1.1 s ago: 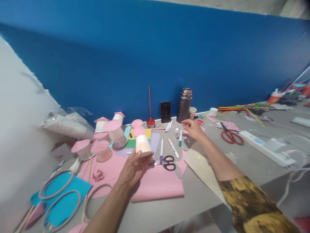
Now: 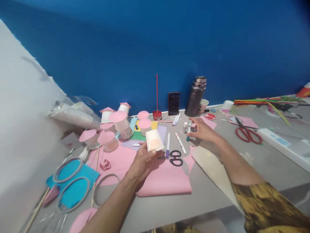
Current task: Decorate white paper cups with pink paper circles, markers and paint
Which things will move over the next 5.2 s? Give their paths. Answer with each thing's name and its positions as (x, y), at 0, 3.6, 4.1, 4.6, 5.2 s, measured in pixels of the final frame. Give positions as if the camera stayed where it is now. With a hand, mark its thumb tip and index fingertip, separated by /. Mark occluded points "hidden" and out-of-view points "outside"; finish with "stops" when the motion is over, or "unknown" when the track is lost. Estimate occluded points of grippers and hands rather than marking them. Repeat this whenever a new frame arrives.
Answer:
white marker with teal end: (188, 132) (220, 108) (226, 108) (236, 101) (181, 137)
right hand: (187, 133)/(188, 118) (220, 108)/(221, 107) (228, 105)/(231, 105) (242, 96)/(239, 102) (178, 137)/(178, 136)

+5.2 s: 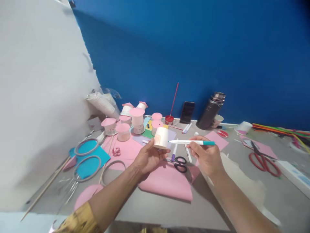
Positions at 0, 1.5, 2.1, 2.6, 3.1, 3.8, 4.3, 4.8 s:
white paper cup: (162, 138) (167, 144) (164, 143) (165, 146) (164, 147) (160, 148) (163, 147) (165, 150)
white marker with teal end: (192, 142) (196, 150) (189, 154) (192, 157) (193, 155) (191, 158) (195, 154) (195, 154)
left hand: (157, 139)/(164, 140) (160, 142)/(172, 144) (156, 138)/(169, 143) (155, 141)/(171, 147) (157, 143)/(169, 149) (163, 150)/(168, 151) (156, 142)/(170, 148) (162, 143)/(169, 144)
right hand: (190, 141)/(189, 141) (191, 145)/(190, 152) (181, 152)/(183, 153) (185, 152)/(187, 155) (184, 153)/(186, 157) (184, 154)/(186, 157) (187, 151)/(188, 155) (188, 152)/(189, 156)

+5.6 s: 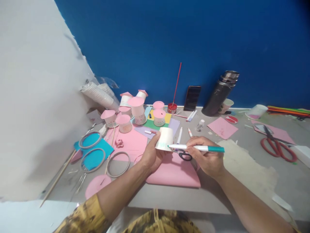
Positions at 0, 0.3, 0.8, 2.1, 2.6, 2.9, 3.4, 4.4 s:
white paper cup: (165, 139) (165, 139) (164, 139) (164, 140) (166, 140) (173, 147) (177, 150) (163, 142)
white marker with teal end: (196, 148) (194, 150) (196, 147) (195, 150) (207, 136) (190, 135) (189, 137) (195, 151)
left hand: (160, 131)/(167, 133) (159, 131)/(167, 133) (160, 132)/(170, 136) (159, 132)/(169, 135) (160, 131)/(171, 135) (167, 135)/(181, 142) (176, 142)/(179, 139) (161, 132)/(168, 138)
right hand: (186, 149)/(187, 150) (188, 147)/(188, 149) (187, 148)/(188, 149) (187, 148)/(188, 150) (201, 132)/(201, 136) (186, 137)/(182, 131) (178, 145)/(180, 134) (186, 152)/(183, 152)

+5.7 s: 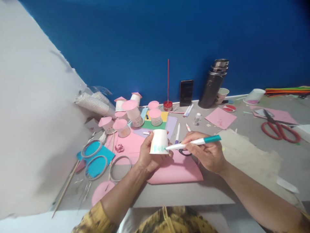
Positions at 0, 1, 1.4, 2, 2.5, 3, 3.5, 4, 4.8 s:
white marker with teal end: (193, 143) (192, 144) (192, 143) (193, 141) (193, 141) (193, 139) (199, 132) (196, 130) (191, 138)
left hand: (154, 131)/(168, 133) (155, 132)/(169, 133) (156, 131)/(169, 133) (156, 132)/(169, 133) (157, 132)/(169, 133) (159, 133)/(164, 133) (157, 132)/(163, 132) (155, 132)/(161, 132) (157, 134)/(167, 132)
right hand: (186, 144)/(183, 144) (186, 144)/(183, 145) (188, 142)/(184, 145) (187, 140)/(185, 144) (187, 141)/(184, 144) (186, 141)/(184, 145) (192, 132)/(190, 137) (191, 128)/(190, 132) (185, 137)/(183, 141)

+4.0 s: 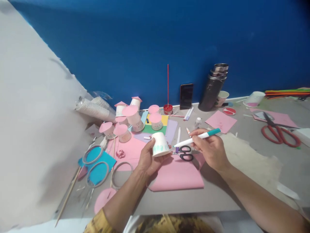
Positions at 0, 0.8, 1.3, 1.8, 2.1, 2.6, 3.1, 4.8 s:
white paper cup: (160, 144) (162, 147) (163, 146) (163, 148) (163, 148) (160, 146) (154, 142) (160, 143)
white marker with teal end: (197, 138) (193, 145) (198, 138) (194, 143) (196, 141) (217, 114) (208, 123) hidden
left hand: (156, 138)/(162, 137) (158, 140)/(168, 138) (158, 140)/(167, 137) (158, 139)/(170, 138) (158, 139)/(170, 139) (160, 142)/(160, 135) (153, 137)/(153, 130) (163, 140)/(156, 132)
right hand: (192, 136)/(191, 139) (186, 145)/(185, 148) (192, 136)/(191, 141) (187, 142)/(185, 145) (191, 138)/(190, 142) (212, 115)/(212, 110) (203, 126)/(202, 120) (192, 130)/(196, 137)

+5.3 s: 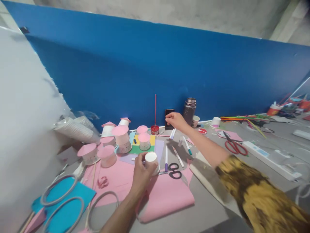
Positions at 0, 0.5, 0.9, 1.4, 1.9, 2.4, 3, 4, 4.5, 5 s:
white paper cup: (152, 162) (147, 160) (146, 157) (146, 158) (148, 160) (148, 161) (148, 161) (147, 162) (146, 164) (147, 166)
long red paintbrush: (155, 111) (157, 111) (170, 112) (188, 137) (187, 137) (187, 137) (189, 139) (188, 144) (190, 141) (190, 137)
left hand: (157, 163)/(149, 155) (149, 157)/(144, 152) (142, 151)/(142, 151) (138, 154)/(142, 150) (140, 158)/(145, 150) (141, 157)/(146, 147) (144, 156)/(146, 149) (146, 154)/(144, 153) (148, 153)/(140, 154) (149, 155)/(148, 154)
right hand: (166, 121)/(166, 120) (154, 114)/(156, 112) (164, 109)/(165, 115) (184, 135)/(182, 139) (183, 138)/(181, 142) (183, 138)/(181, 142) (182, 141)/(180, 144) (178, 147)/(176, 150) (180, 143)/(179, 146) (180, 139)/(179, 141)

